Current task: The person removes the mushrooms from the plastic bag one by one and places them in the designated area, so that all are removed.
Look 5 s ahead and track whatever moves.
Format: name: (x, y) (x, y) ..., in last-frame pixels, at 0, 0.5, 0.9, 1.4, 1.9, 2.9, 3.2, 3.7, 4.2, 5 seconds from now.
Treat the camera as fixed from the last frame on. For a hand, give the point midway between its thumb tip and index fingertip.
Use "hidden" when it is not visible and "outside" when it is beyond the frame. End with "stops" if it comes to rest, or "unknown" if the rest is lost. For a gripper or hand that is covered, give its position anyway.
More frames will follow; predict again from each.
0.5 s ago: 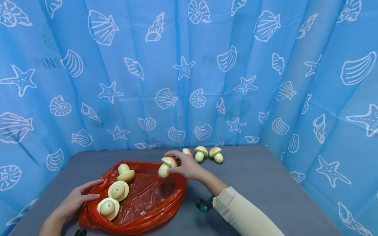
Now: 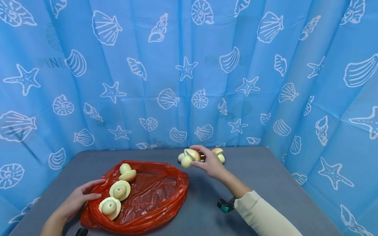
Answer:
cream toy mushroom with pinkish cap: (190, 157) (213, 149) (225, 148) (234, 146) (234, 153) stops
right hand: (194, 155) (216, 148) (230, 146) (239, 144) (240, 150) (237, 152) (238, 152) (242, 157) (234, 156) (203, 157)

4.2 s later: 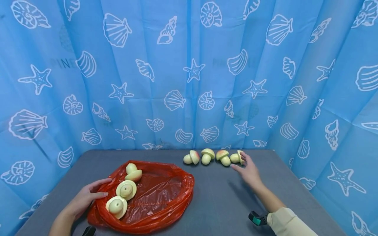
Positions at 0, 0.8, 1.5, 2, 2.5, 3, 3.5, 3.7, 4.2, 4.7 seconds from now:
cream toy mushroom with pinkish cap: (126, 190) (126, 190) (126, 190) (126, 190) (126, 190) (126, 190) (125, 191) (125, 192) (131, 192) (147, 186)
right hand: (240, 159) (210, 159) (181, 158) (160, 162) (146, 172) (135, 180) (130, 186) (131, 188) (136, 187) (151, 181)

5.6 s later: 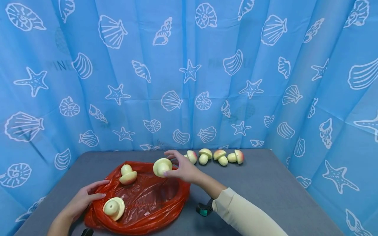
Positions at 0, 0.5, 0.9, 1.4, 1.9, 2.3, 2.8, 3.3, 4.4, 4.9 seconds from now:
cream toy mushroom with pinkish cap: (162, 168) (184, 159) (201, 156) (223, 146) (238, 149) (248, 151) (254, 156) (254, 158) (251, 159) (250, 160)
right hand: (167, 163) (188, 158) (205, 156) (227, 148) (242, 149) (251, 151) (259, 155) (258, 157) (254, 158) (251, 147)

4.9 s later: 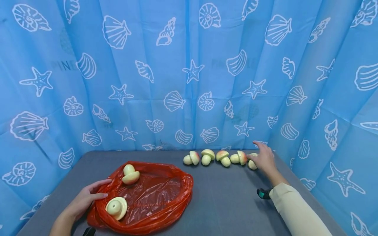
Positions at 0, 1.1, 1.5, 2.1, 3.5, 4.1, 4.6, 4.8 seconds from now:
cream toy mushroom with pinkish cap: (116, 208) (116, 208) (116, 208) (116, 208) (116, 208) (116, 210) (124, 202) (129, 196)
right hand: (254, 148) (216, 143) (200, 149) (173, 161) (122, 199) (117, 205) (127, 195) (132, 189)

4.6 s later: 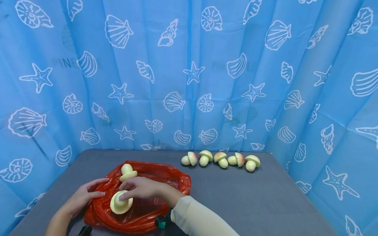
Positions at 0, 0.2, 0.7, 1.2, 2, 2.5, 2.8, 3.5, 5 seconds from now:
cream toy mushroom with pinkish cap: (121, 202) (127, 196) (140, 183) (160, 174) (193, 161) (200, 166) (201, 169) stops
right hand: (124, 194) (130, 188) (145, 175) (167, 166) (199, 158) (204, 164) (203, 168) (202, 171) (204, 169)

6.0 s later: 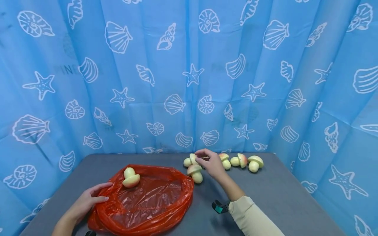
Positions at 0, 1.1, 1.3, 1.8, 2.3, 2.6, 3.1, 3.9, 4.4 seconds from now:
cream toy mushroom with pinkish cap: (131, 178) (131, 178) (131, 178) (131, 178) (131, 178) (130, 178) (133, 180) (131, 187) (134, 188)
right hand: (199, 156) (164, 145) (158, 149) (145, 164) (137, 174) (134, 178) (137, 177) (139, 183) (140, 182)

